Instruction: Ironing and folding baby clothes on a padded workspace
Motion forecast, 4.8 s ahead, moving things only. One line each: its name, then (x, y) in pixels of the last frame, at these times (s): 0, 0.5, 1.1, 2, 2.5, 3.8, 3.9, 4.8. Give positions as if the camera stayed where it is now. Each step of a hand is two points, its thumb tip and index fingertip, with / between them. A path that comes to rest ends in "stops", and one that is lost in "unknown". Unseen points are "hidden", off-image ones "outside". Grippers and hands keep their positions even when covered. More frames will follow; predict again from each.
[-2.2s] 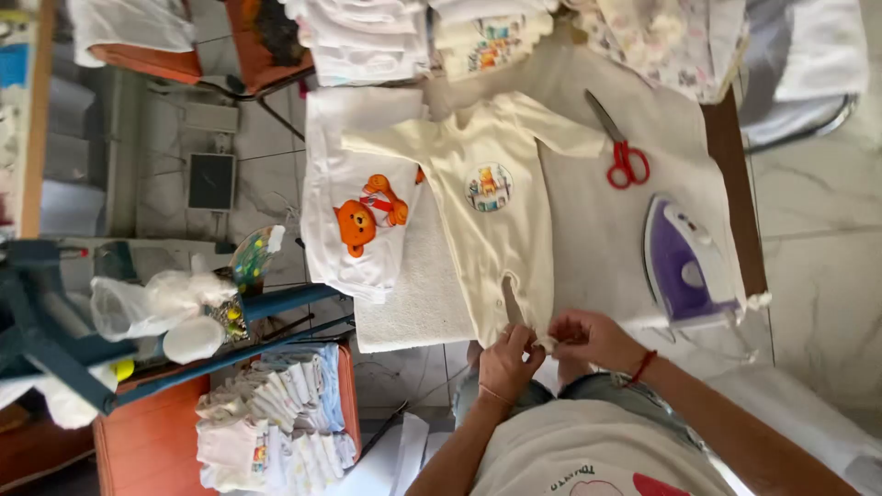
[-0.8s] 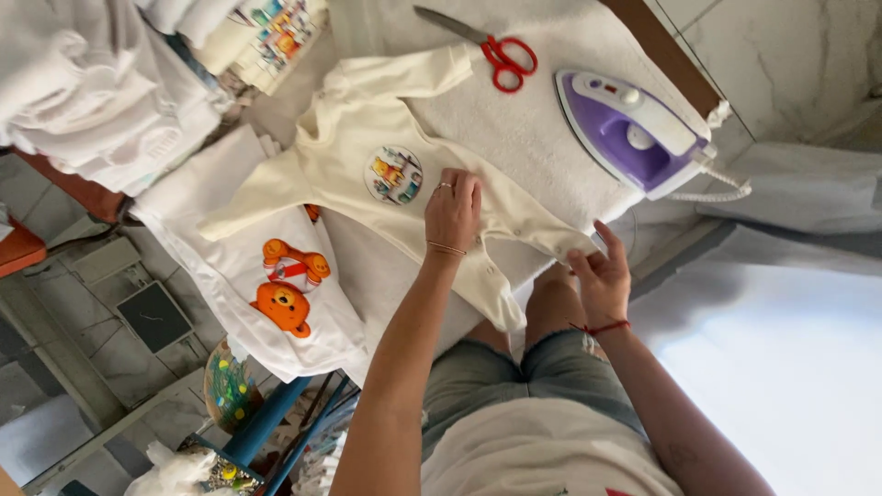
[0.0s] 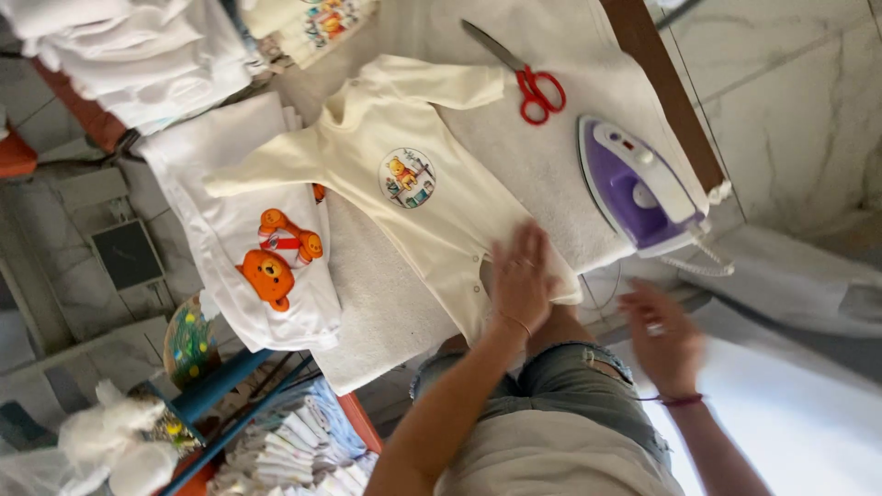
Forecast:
cream baby romper with round cartoon print: (420, 196) (413, 210) (413, 219) (403, 230) (399, 226) (417, 239) (417, 244) (389, 280)
purple and white iron: (641, 189) (594, 225) (492, 224) (441, 217) (460, 236) (385, 255) (381, 261) (411, 319)
left hand: (558, 279)/(547, 231) (512, 318)/(512, 310) (480, 349)/(486, 352) (481, 370)/(482, 357) (405, 304)/(406, 312) (489, 355)/(495, 357) (481, 362)/(487, 361) (507, 398)/(469, 376)
right hand: (632, 308)/(632, 280) (581, 239)/(579, 189) (466, 248)/(454, 211) (424, 231)/(399, 206) (447, 252)/(423, 227) (414, 266)/(385, 281) (420, 276)/(397, 292) (451, 319)/(445, 342)

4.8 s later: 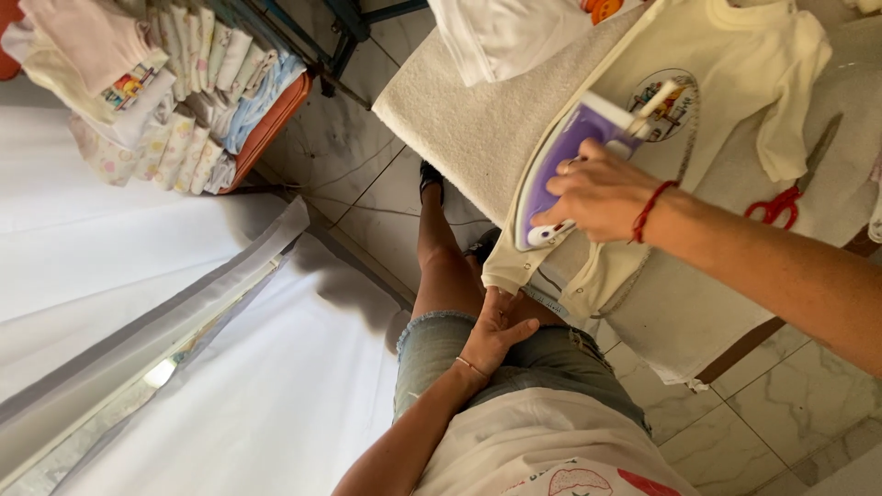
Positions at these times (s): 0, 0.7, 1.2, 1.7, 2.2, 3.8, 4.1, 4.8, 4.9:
cream baby romper with round cartoon print: (641, 138) (677, 120) (695, 126) (693, 131) outside (764, 207) (650, 223) (683, 220) (707, 214)
purple and white iron: (572, 176) (605, 164) (802, 176) (779, 327) (828, 353) (828, 353) (828, 353) (811, 346) (813, 318)
left hand: (548, 316)/(516, 263) (546, 328)/(530, 300) (510, 287)/(517, 288) (695, 41)/(660, 13) outside (578, 144)/(581, 154) (485, 157)/(491, 165) (621, 97)/(602, 87) (604, 103)/(599, 74)
right hand: (586, 221)/(548, 224) (590, 211)/(548, 216) (773, 153)/(790, 122) (791, 310)/(822, 304) outside (738, 370)/(749, 360) (640, 361)/(641, 329) (792, 325)/(832, 334) (782, 315)/(818, 308)

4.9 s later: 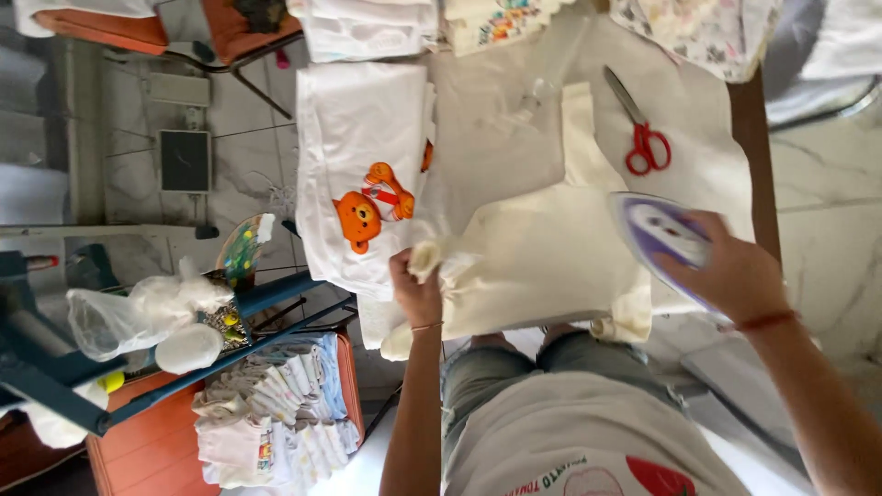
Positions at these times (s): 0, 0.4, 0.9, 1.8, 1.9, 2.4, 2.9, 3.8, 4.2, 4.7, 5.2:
cream baby romper with round cartoon print: (544, 255) (517, 249) (506, 271) (515, 249) (518, 247) (528, 260) (526, 260) (524, 239) (519, 239) (520, 238) (511, 237)
purple and white iron: (668, 251) (539, 265) (527, 236) (469, 312) (471, 314) (714, 253) (736, 238) stops
left hand: (436, 259)/(417, 255) (368, 276)/(352, 290) (396, 318)/(360, 324) (376, 344)/(370, 336) (379, 344)/(371, 337) (384, 344)/(364, 351) (410, 330)/(412, 344) (447, 310)/(439, 316) (547, 266)/(531, 260) (532, 286)/(514, 265) (520, 286)/(515, 267)
right hand: (658, 260)/(685, 222) (522, 288)/(512, 255) (509, 262)/(494, 225) (452, 347)/(416, 321) (453, 345)/(421, 316) (693, 241)/(719, 216) (627, 306)/(651, 303) (608, 261)/(616, 266) (580, 270)/(578, 264) (621, 263)/(629, 277) (601, 249)/(609, 246)

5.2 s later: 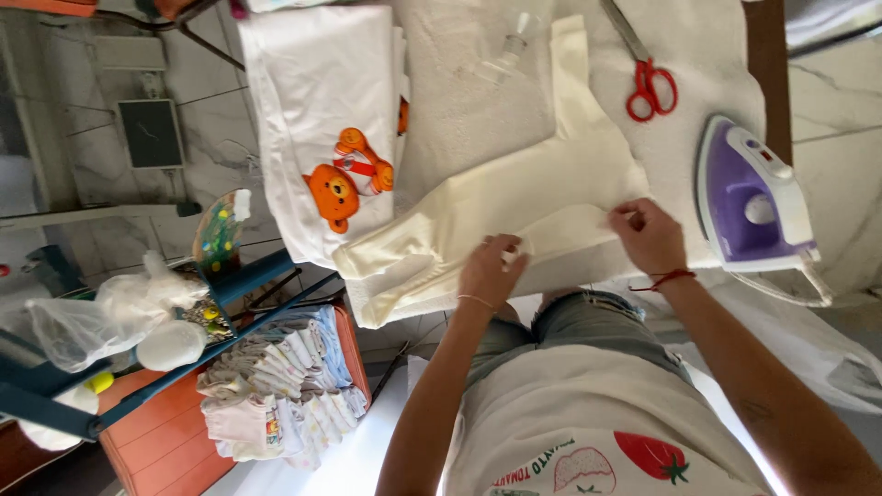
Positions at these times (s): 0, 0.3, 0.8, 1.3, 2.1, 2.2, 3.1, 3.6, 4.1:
cream baby romper with round cartoon print: (510, 204) (513, 205) (520, 213) (518, 219) (522, 225) (526, 222) (506, 229) (499, 232) (517, 230)
left hand: (520, 259)/(514, 238) (421, 227)/(402, 207) (396, 227)/(400, 231) (442, 233)/(448, 219) (542, 200)/(523, 198) (528, 196)/(508, 198) (376, 314)/(375, 310) (386, 323)/(353, 307) (477, 305)/(459, 284)
right hand: (608, 215)/(616, 210) (582, 114)/(604, 90) (645, 156)/(640, 157) (620, 196)/(618, 187) (611, 178)/(605, 170) (601, 173)/(602, 165) (560, 181)/(567, 173) (385, 256)/(358, 237) (471, 227)/(464, 232)

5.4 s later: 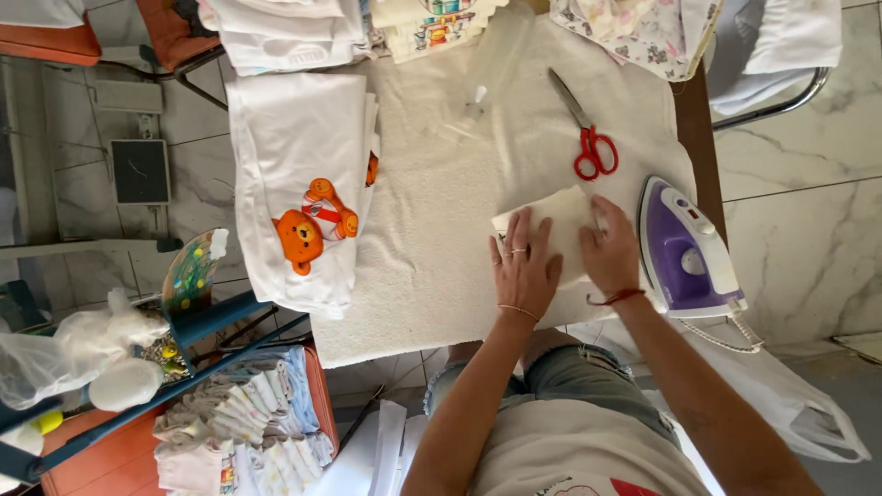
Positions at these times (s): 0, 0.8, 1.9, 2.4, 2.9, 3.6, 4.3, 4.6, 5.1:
cream baby romper with round cartoon print: (551, 234) (535, 226) (520, 253) (438, 248) (465, 255) outside outside stops
pastel patterned baby shirt: (620, 17) (620, 17) (620, 17) (620, 17) (620, 17) (620, 17) outside outside (446, 274)
left hand: (554, 257)/(548, 222) (548, 254)/(556, 241) (478, 257)/(471, 250) (386, 242)/(383, 236) (406, 232)/(418, 240) outside outside (528, 122)/(525, 46) (516, 210)/(526, 206)
right hand: (576, 228)/(589, 197) (604, 215)/(558, 216) (508, 238)/(528, 234) (421, 240)/(435, 217) (457, 250)/(467, 236) outside (601, 15)/outside outside (527, 343)/(596, 206)

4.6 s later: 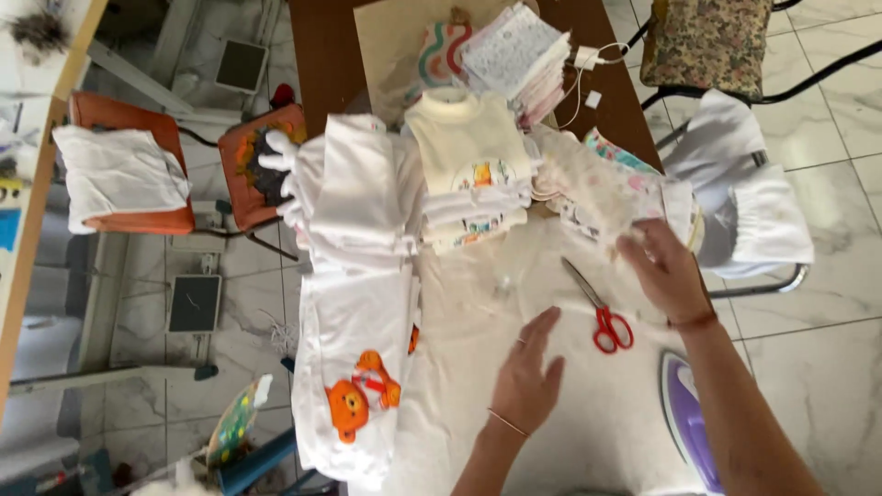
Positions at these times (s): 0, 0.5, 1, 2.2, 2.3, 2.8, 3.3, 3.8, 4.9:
pastel patterned baby shirt: (593, 193) outside outside outside outside outside (498, 448) (514, 397) (518, 418)
left hand: (558, 358)/(552, 308) (562, 482)/(568, 474) outside outside outside outside (433, 394)/(427, 361) outside outside
right hand: (625, 247)/(627, 242) outside outside outside/(645, 462) outside/(631, 484) outside (581, 370)/(578, 352) (583, 470)/(594, 474) (582, 457)/(602, 451)

